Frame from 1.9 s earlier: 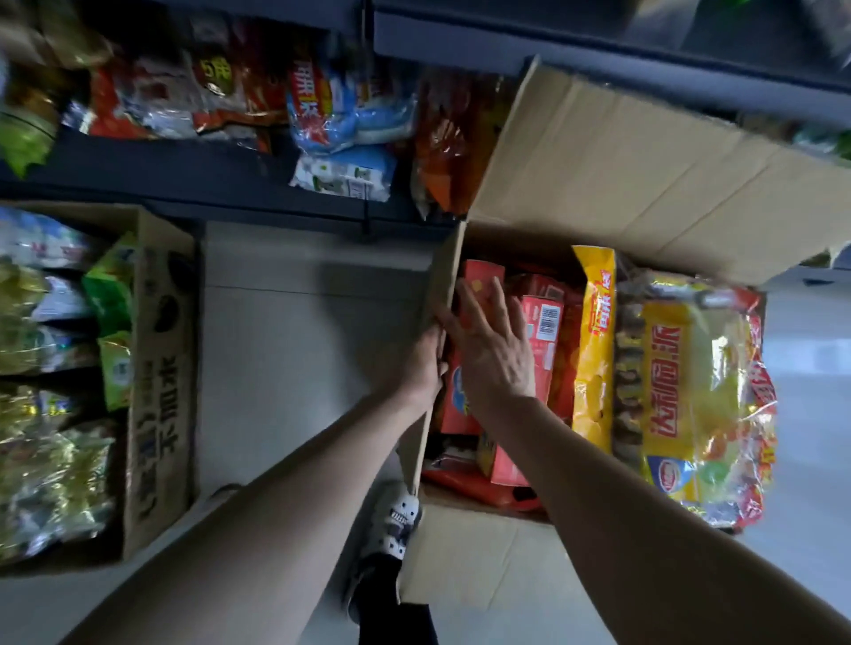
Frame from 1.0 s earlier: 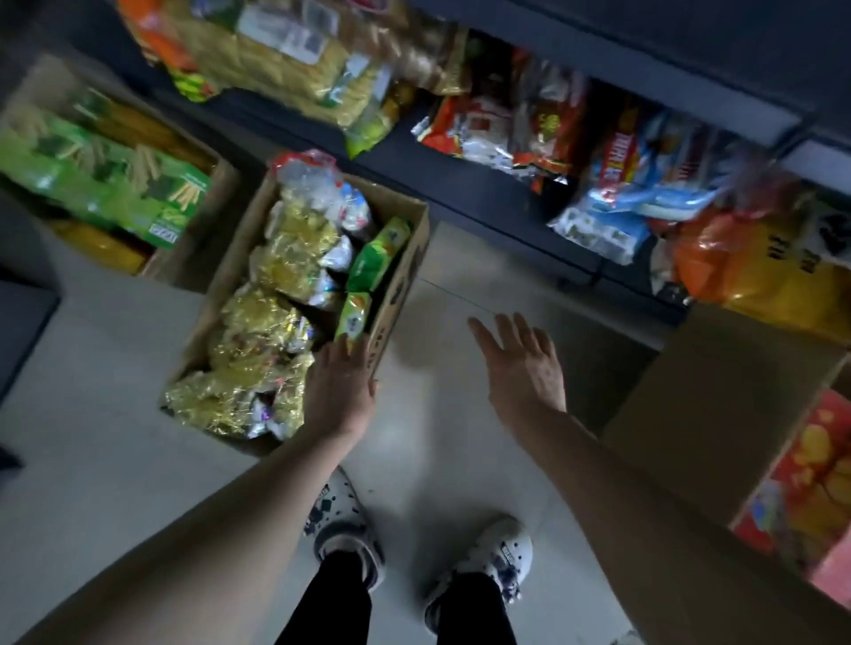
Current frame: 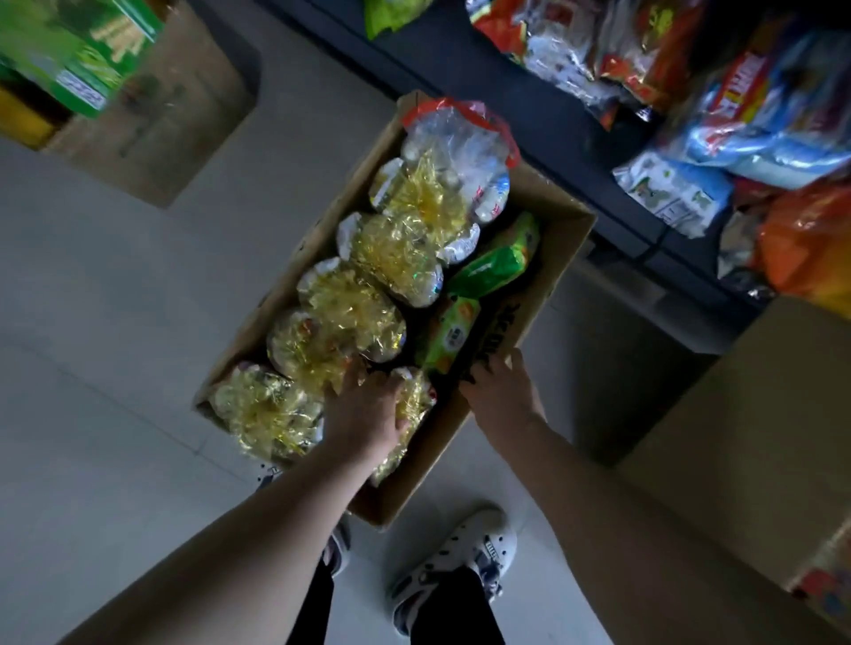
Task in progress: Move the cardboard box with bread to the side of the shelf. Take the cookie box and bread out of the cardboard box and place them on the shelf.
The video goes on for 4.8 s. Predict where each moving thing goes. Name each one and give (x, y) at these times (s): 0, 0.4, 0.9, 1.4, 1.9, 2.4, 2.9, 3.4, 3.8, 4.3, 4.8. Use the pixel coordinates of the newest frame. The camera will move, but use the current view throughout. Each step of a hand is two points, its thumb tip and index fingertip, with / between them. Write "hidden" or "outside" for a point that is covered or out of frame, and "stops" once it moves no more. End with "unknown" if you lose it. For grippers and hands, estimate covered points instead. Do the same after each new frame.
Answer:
cardboard box of gold-wrapped snacks: (396, 303) (464, 352) (467, 375) stops
green egg roll cookie box: (90, 47) (90, 47) (90, 47) (90, 47) (90, 47) (44, 38) outside outside outside hidden hidden
left hand: (411, 415)/(405, 367) (472, 444)/(475, 399) (212, 222)/(222, 177) outside outside outside outside outside outside unknown
right hand: (478, 396)/(466, 376) (544, 436)/(536, 418) (459, 291)/(436, 246) outside outside outside outside outside outside unknown

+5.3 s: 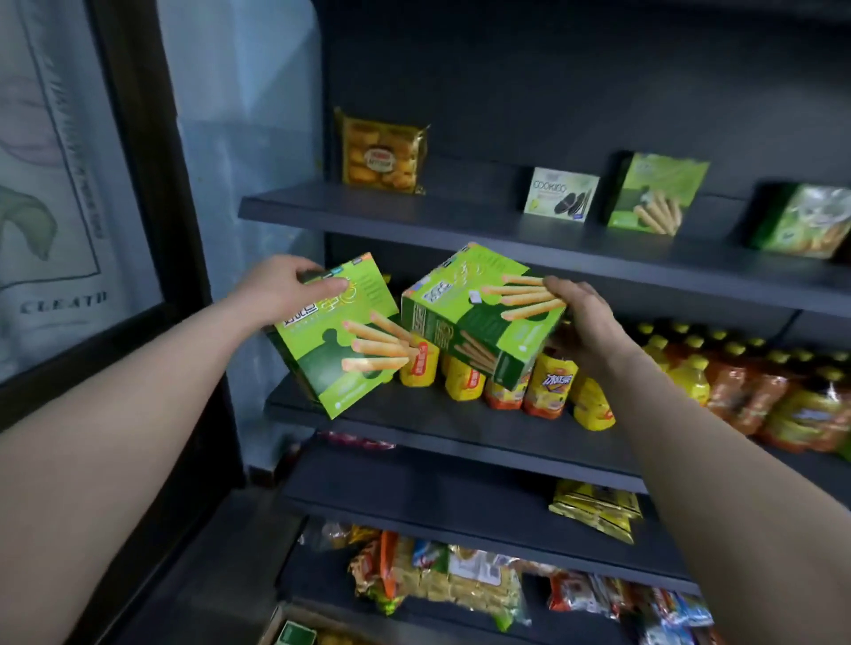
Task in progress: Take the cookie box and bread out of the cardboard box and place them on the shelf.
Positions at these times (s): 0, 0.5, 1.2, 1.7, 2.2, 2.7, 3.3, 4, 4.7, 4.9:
green egg roll cookie box: (343, 335) (425, 247) (543, 191) (576, 197) (643, 216) (640, 211) (665, 205) stops
green egg roll cookie box: (483, 313) (623, 203) (703, 174) (686, 193) hidden hidden hidden hidden hidden hidden
left hand: (349, 281)/(327, 274) (436, 176)/(413, 201) (574, 132)/(555, 155) (642, 132)/(617, 148) (670, 174)/(674, 145) (613, 197)/(613, 169) (517, 205)/(516, 170) (278, 468)/(268, 441) outside outside
right hand: (542, 278)/(546, 288) (670, 226)/(685, 195) (731, 188)/(740, 180) (717, 189)/(737, 171) (713, 187)/(717, 169) (710, 187)/(733, 152) (599, 199)/(609, 175) (367, 446)/(364, 429) outside outside

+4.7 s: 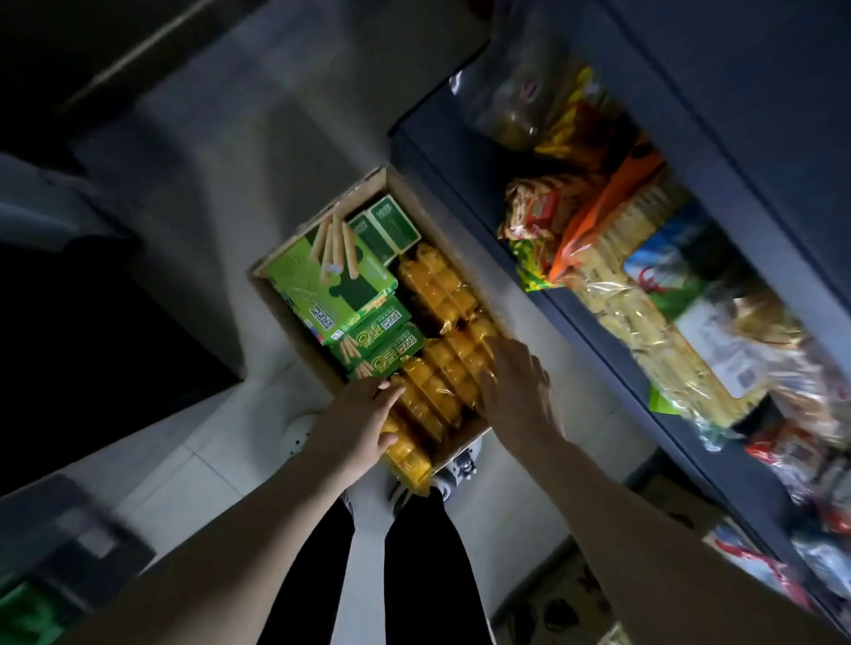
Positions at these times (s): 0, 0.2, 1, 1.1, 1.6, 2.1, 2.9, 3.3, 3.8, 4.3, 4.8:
yellow pack of bread rolls: (445, 277) (445, 277) (434, 276) (445, 271) (453, 265) (523, 286) hidden hidden hidden hidden hidden
yellow pack of bread rolls: (427, 290) (427, 290) (427, 290) (427, 290) (432, 304) (400, 257) hidden hidden hidden hidden hidden
left hand: (402, 429)/(406, 374) (403, 412)/(405, 373) (402, 307)/(423, 285) (407, 303)/(424, 285) (427, 299)/(433, 291) (353, 257)/(350, 237) unknown
right hand: (484, 372)/(489, 342) (445, 321)/(452, 291) (440, 292)/(453, 282) (446, 290)/(462, 279) (453, 289)/(473, 267) (609, 272)/(629, 273) unknown

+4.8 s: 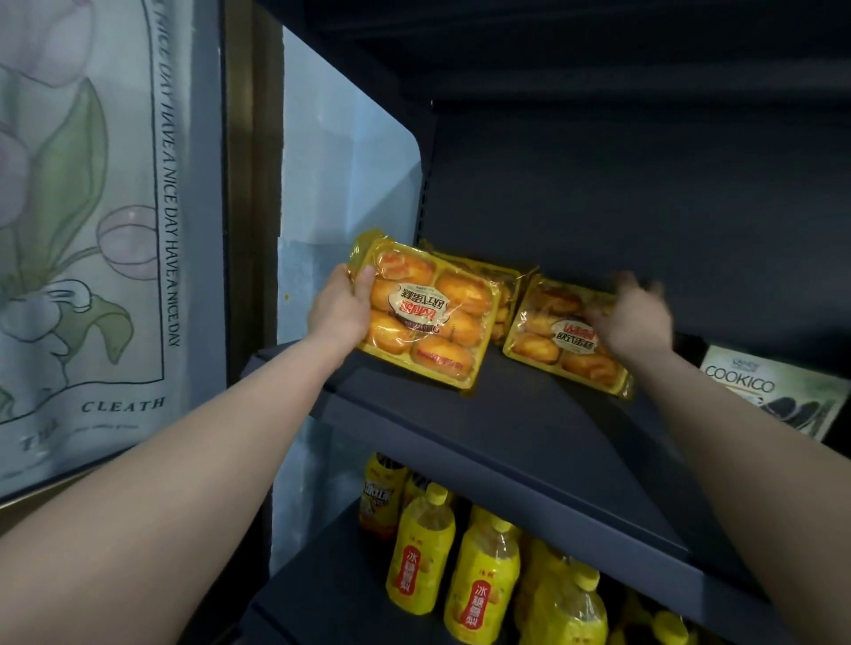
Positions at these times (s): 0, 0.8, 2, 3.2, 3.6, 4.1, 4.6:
yellow pack of bread rolls: (422, 309) (453, 279) (449, 307) (466, 304) stops
left hand: (369, 259)/(364, 272) (414, 306)/(407, 273) (412, 336)/(418, 312) outside/(148, 600) outside outside outside
right hand: (587, 313)/(607, 282) (498, 253)/(539, 227) (482, 287)/(478, 258) outside/(267, 610) outside outside outside

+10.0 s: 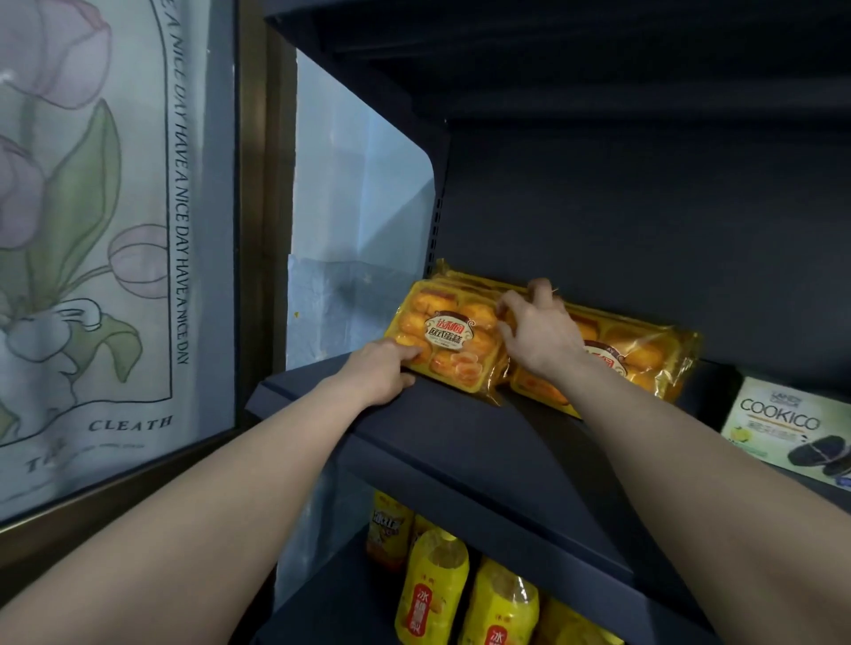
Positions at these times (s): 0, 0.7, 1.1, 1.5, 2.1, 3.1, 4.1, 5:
yellow pack of bread rolls: (448, 334) (418, 341) stops
yellow pack of bread rolls: hidden hidden hidden outside outside outside outside (33, 591)
left hand: (415, 376)/(421, 342) (325, 408)/(338, 363) outside/(192, 610) outside outside outside outside outside
right hand: (498, 321)/(500, 306) (427, 384)/(447, 358) outside outside outside outside outside outside

